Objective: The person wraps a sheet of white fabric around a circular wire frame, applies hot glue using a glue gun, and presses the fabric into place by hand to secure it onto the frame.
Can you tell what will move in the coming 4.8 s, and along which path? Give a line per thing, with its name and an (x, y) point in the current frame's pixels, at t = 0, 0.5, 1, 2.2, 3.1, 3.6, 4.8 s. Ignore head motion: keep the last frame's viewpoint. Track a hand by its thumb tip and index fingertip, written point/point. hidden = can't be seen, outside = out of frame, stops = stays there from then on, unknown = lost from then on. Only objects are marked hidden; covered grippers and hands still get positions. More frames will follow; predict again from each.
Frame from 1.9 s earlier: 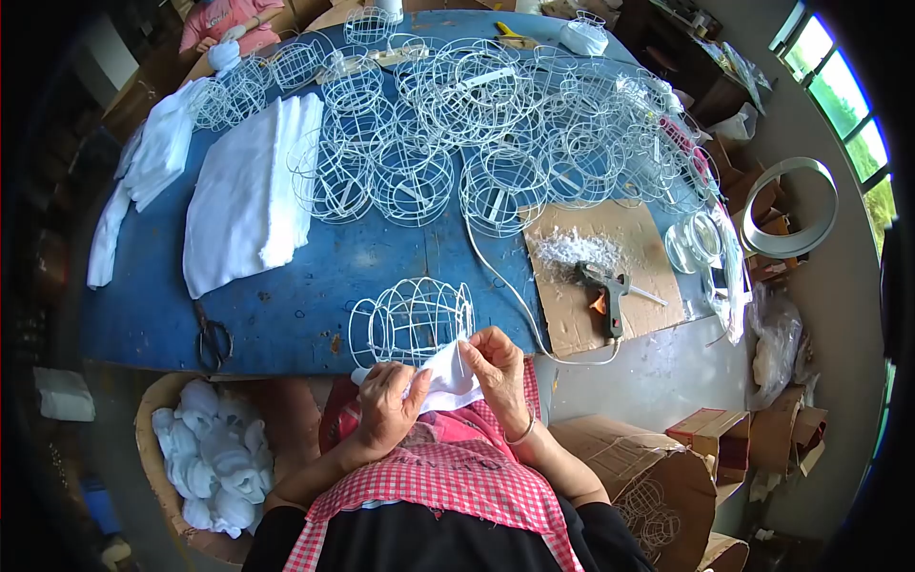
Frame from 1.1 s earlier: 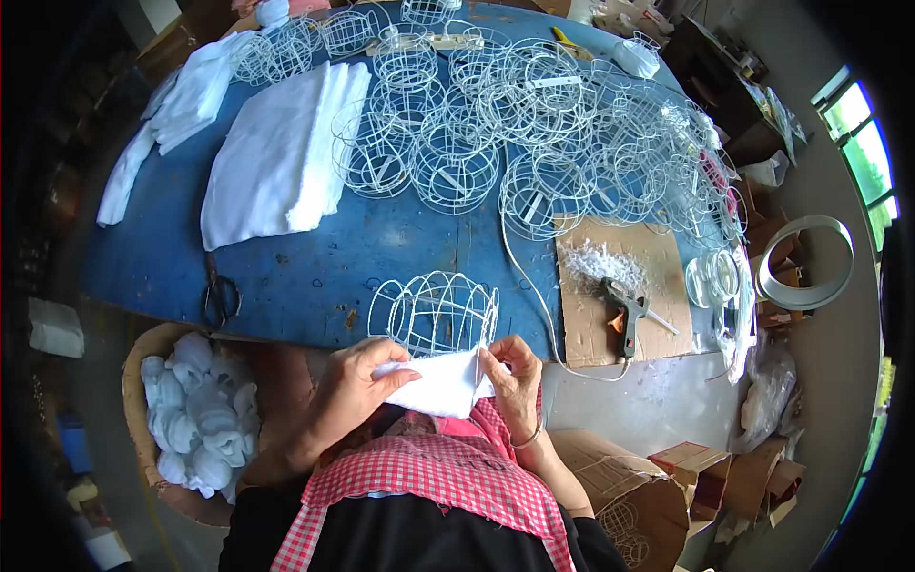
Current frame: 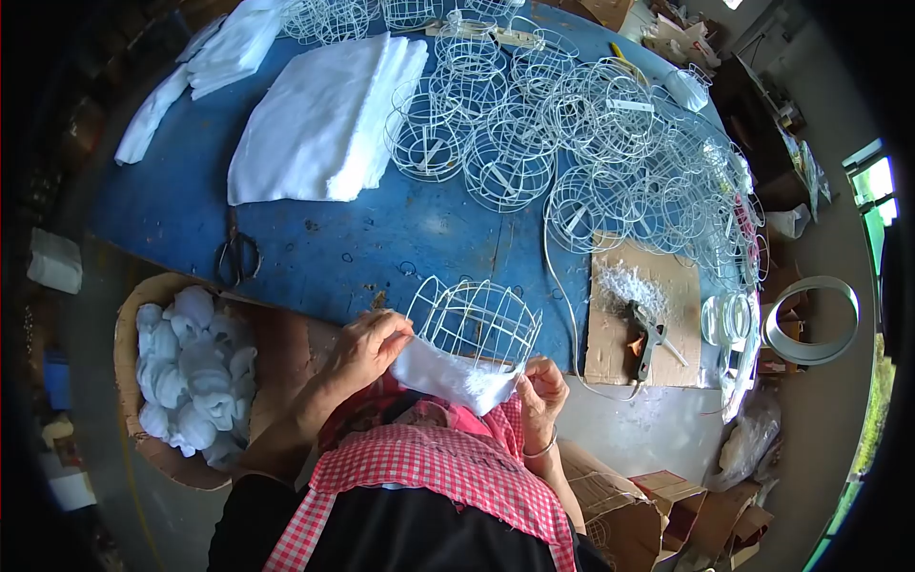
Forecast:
white wire lantern frame: (473, 330) (471, 332) (481, 320) (476, 304) (503, 335) (521, 335) (522, 337)
white fabric sheet: (455, 379) (455, 379) (466, 366) (462, 358) (472, 391) (486, 395) (504, 403)
left hand: (408, 336)/(403, 331) (413, 337)/(407, 332) (428, 334)/(423, 311) (433, 338)/(425, 296) (458, 365)/(474, 352) (487, 360)/(501, 350) (479, 356)/(493, 353)
right hand: (511, 376)/(522, 379) (510, 379)/(521, 382) (512, 357)/(528, 321) (495, 325)/(504, 285) (556, 340)/(565, 316) (551, 384)/(554, 378) (547, 398)/(557, 394)

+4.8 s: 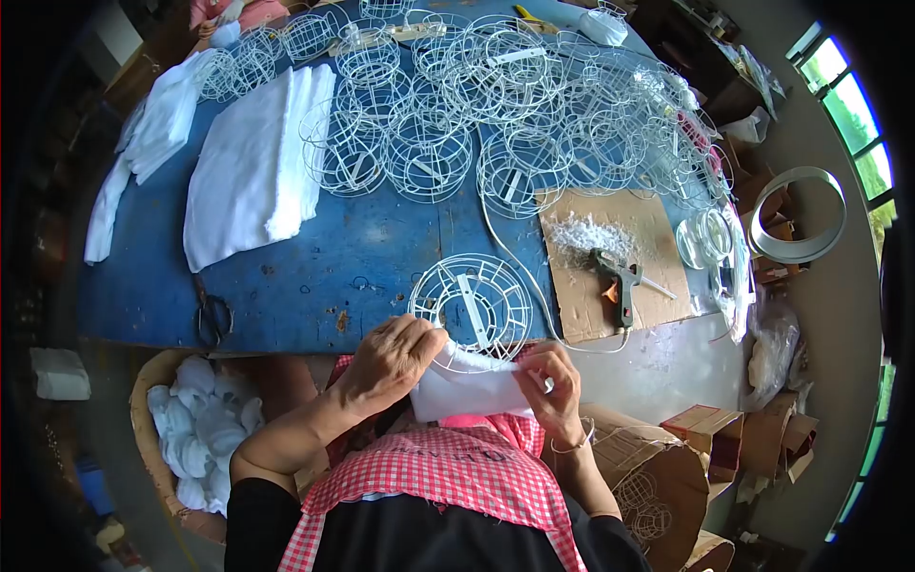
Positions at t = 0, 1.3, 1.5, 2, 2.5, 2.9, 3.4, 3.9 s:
white wire lantern frame: (469, 317) (463, 327) (462, 326) (464, 326) (437, 334) (431, 337) (441, 337) (420, 350)
white fabric sheet: (469, 388) (469, 385) (472, 387) (476, 375) (448, 383) (445, 386) (457, 381) (427, 370)
left hand: (429, 347)/(438, 341) (440, 374)/(447, 366) (438, 372)/(443, 364) (440, 373)/(448, 368) (433, 385)/(437, 366) (423, 384)/(423, 380) (434, 389)/(429, 388) (440, 402)/(447, 386)
right hand: (518, 371)/(524, 365) (507, 383)/(516, 370) (517, 386)/(526, 367) (520, 354)/(527, 347) (473, 381)/(489, 375) (465, 388)/(481, 378) (499, 373)/(505, 366) (455, 396)/(469, 391)

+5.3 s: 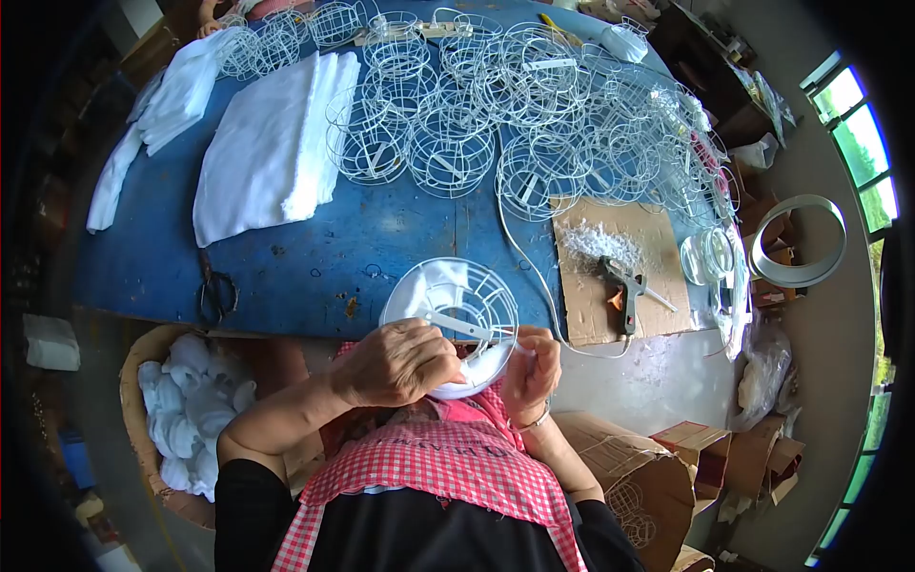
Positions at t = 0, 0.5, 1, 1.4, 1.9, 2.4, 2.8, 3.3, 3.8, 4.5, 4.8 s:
white wire lantern frame: (449, 326) (438, 320) (436, 324) (438, 328) (438, 327) (441, 334) (439, 338) (423, 343) (425, 349) (434, 346) (446, 336)
white fabric sheet: (446, 340) (434, 327) (439, 332) (444, 345) (446, 345) (444, 342) (441, 342) (427, 340) (433, 351) (443, 348) (452, 339)
left hand: (456, 373)/(443, 366) (445, 374)/(457, 354) (444, 373)/(441, 367) (442, 374)/(438, 370) (441, 375)/(437, 370) (441, 382)/(440, 376) (434, 389)/(432, 381) (447, 396)/(443, 376) (422, 389)/(415, 390) (443, 377)/(428, 368) (422, 358)/(409, 359)
right hand: (510, 343)/(519, 339) (476, 367)/(485, 363) (481, 389)/(492, 378) (488, 421)/(487, 403) (499, 424)/(497, 411) (517, 367)/(529, 361) (504, 353)/(514, 349) (474, 367)/(493, 362) (481, 376)/(495, 364) (478, 358)/(497, 359) (464, 363)/(480, 357)

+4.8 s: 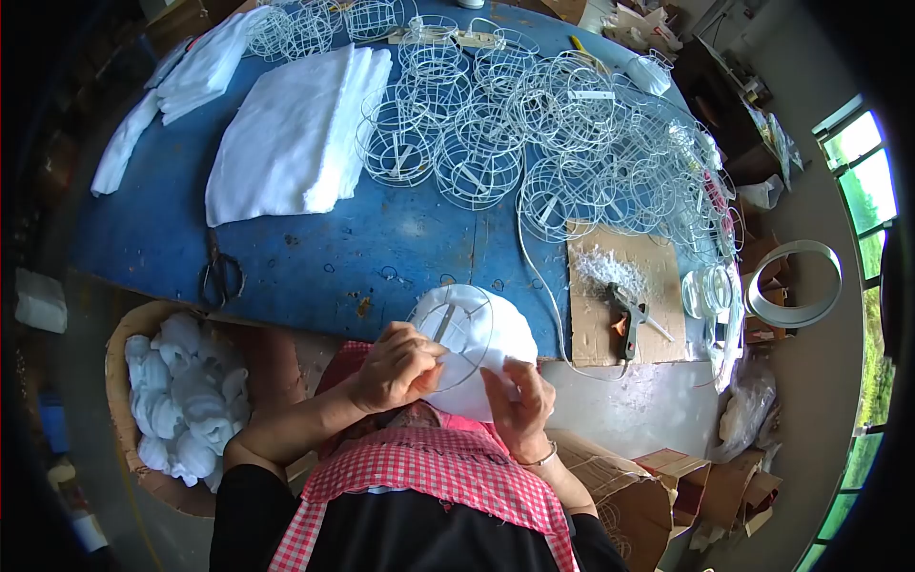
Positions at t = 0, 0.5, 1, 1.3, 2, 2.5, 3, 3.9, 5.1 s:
white wire lantern frame: (469, 347) (450, 362) (445, 359) (444, 364) (455, 364) (463, 346) (466, 330) (464, 336) (475, 343)
white fabric sheet: (475, 350) (455, 361) (448, 362) (447, 366) (456, 368) (466, 350) (470, 330) (468, 336) (479, 340)
left hand: (443, 366)/(432, 366) (431, 387)/(430, 371) (408, 386)/(404, 376) (412, 393)/(401, 385) (409, 376)/(403, 367) (428, 346)/(425, 322) (447, 375)/(443, 351) (443, 357)/(438, 359) (477, 378)/(473, 369)
right hand: (483, 374)/(500, 371) (447, 394)/(448, 383) (439, 399)/(451, 388) (439, 408)/(449, 392) (472, 419)/(488, 397) (483, 366)/(497, 368) (462, 372)/(477, 363) (476, 369)/(487, 374) (465, 395)/(476, 340)

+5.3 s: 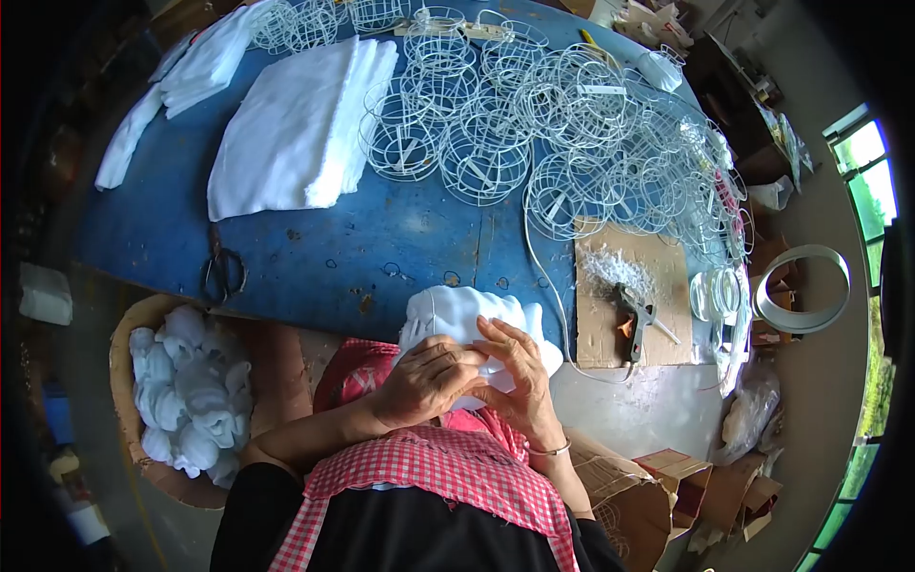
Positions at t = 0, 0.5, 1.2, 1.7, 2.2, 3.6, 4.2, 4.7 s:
white wire lantern frame: (473, 343) (466, 345) (463, 344) (464, 342) (462, 343) (496, 347) stops
white fabric sheet: (476, 340) (469, 346) (465, 346) (467, 343) (465, 344) (500, 350) stops
black hot glue gun: (638, 313) (638, 313) (638, 313) (638, 313) (638, 313) (688, 338) (563, 386) (554, 386)
left hand: (479, 387)/(474, 369) (420, 368)/(413, 348) (432, 392)/(419, 369) (434, 390)/(422, 366) (421, 385)/(448, 367) (468, 395)/(492, 379) stops
right hand: (463, 393)/(476, 342) (458, 398)/(476, 351) (459, 393)/(475, 362) (464, 392)/(480, 382) (474, 405)/(473, 393) (653, 366)/(669, 351) (554, 418)/(561, 403) (551, 420)/(561, 407)

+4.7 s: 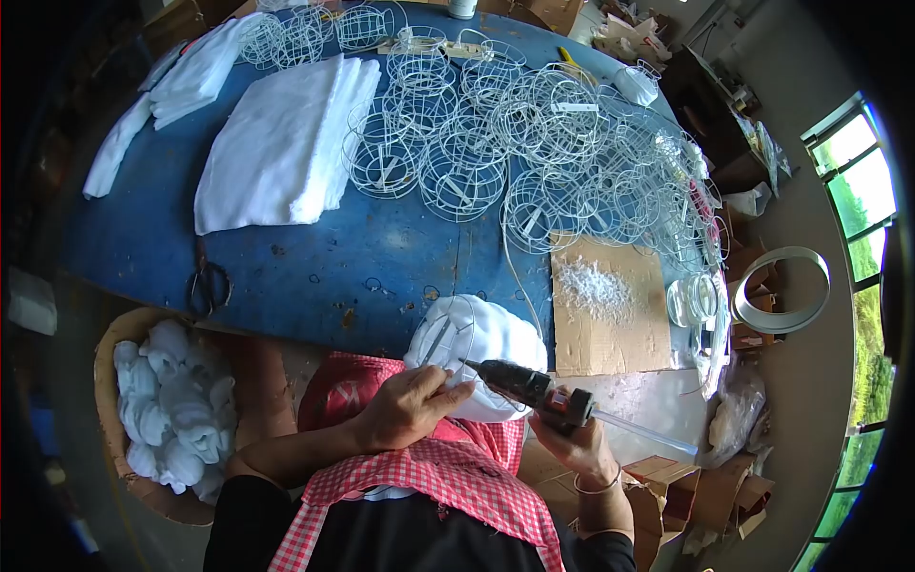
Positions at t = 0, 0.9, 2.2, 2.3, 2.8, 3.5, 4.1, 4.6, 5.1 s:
black hot glue gun: (532, 390) (560, 395) (573, 399) (574, 401) (594, 395) (629, 327) stops
left hand: (449, 401)/(474, 382) (430, 391)/(461, 378) (425, 387)/(455, 377) (425, 387)/(455, 377) (429, 386)/(452, 375) (440, 382)/(446, 361) (438, 382)/(446, 363) (450, 387)/(460, 361) (474, 393)/(489, 373)
right hand: (532, 425)/(540, 412) (551, 428)/(558, 414) (565, 429)/(569, 415) (567, 430)/(572, 414) (588, 423)/(598, 406) (622, 342)/(630, 348) (493, 410)/(515, 397) (498, 390)/(511, 383) (498, 398)/(508, 390)

